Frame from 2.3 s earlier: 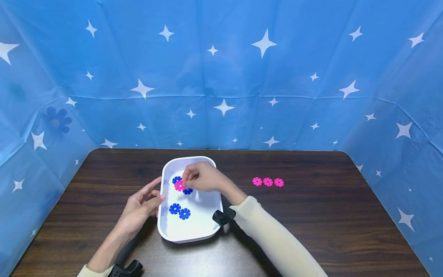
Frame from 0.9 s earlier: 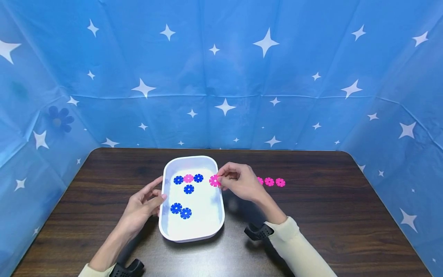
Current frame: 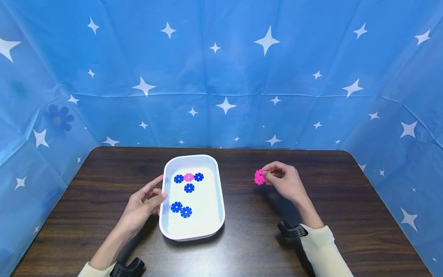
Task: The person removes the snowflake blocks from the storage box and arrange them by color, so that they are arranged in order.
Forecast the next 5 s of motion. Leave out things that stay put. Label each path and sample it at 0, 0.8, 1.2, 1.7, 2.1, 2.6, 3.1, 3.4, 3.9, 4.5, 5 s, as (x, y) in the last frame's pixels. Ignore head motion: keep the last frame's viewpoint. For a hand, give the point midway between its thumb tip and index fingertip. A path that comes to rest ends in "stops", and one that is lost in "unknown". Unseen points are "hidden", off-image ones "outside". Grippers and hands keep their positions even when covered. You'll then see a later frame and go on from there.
pink snowflake block: (260, 175) (287, 175) (291, 180) stops
right hand: (255, 170) (280, 170) (285, 174) (286, 177) (284, 172) (270, 167) (250, 164) (239, 162) (218, 159) (195, 158) (184, 163)

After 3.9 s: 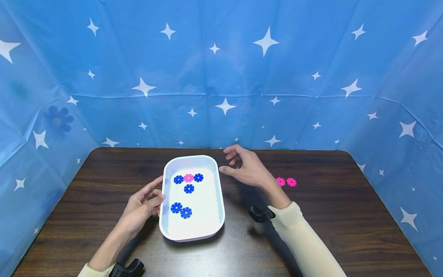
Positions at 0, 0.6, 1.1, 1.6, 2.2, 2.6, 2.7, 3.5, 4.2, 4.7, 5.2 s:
pink snowflake block: (188, 178) (188, 178) (188, 178) (188, 178) (186, 183) (186, 184) (186, 183) (181, 183) (188, 178) (199, 178) (217, 179)
right hand: (218, 159) (195, 158) (184, 164) (183, 172) (183, 177) (184, 179) (184, 180) (183, 178) (190, 173) (200, 173) (216, 175)

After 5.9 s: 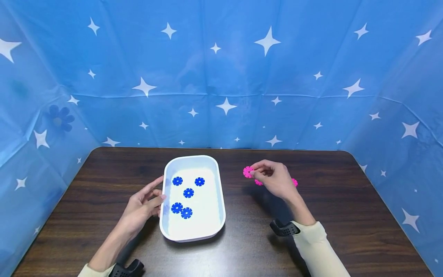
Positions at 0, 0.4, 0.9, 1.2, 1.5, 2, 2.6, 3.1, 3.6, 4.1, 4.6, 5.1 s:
pink snowflake block: (248, 172) (267, 170) (289, 172) (300, 176) (304, 181) stops
right hand: (245, 169) (262, 167) (282, 169) (292, 173) (297, 177) (297, 180) (292, 174) (279, 173) (261, 174) (238, 178) (210, 187) (188, 195)

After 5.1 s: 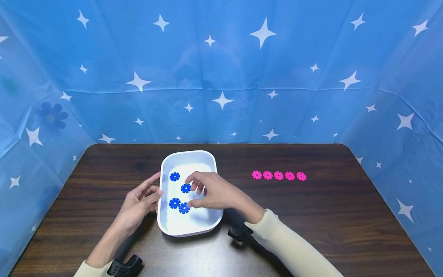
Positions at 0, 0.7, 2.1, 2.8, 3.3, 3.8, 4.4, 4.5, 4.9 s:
blue snowflake block: (184, 208) (184, 208) (183, 210) (192, 202) (207, 191) (226, 186) (245, 184) (247, 184) (256, 185)
right hand: (185, 191) (182, 202) (183, 203) (193, 196) (207, 186) (224, 182) (241, 180) (243, 181) (250, 182)

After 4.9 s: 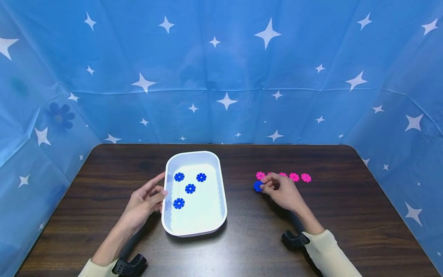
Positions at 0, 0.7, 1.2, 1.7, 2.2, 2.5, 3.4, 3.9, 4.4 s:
right hand: (254, 183) (259, 183) (255, 182) (240, 181) (219, 181) (205, 184) (178, 197) (176, 202) (178, 203)

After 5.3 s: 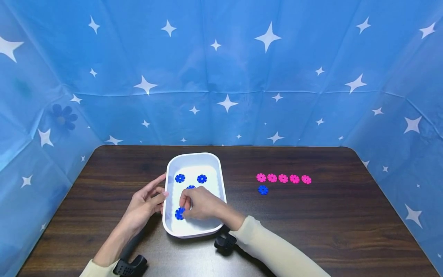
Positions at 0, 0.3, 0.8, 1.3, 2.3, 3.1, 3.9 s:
blue snowflake block: (180, 214) (180, 213) (184, 210) (192, 207) (223, 192) (258, 187) (274, 188)
right hand: (182, 206) (182, 205) (186, 202) (194, 200) (222, 188) (253, 183) (270, 184)

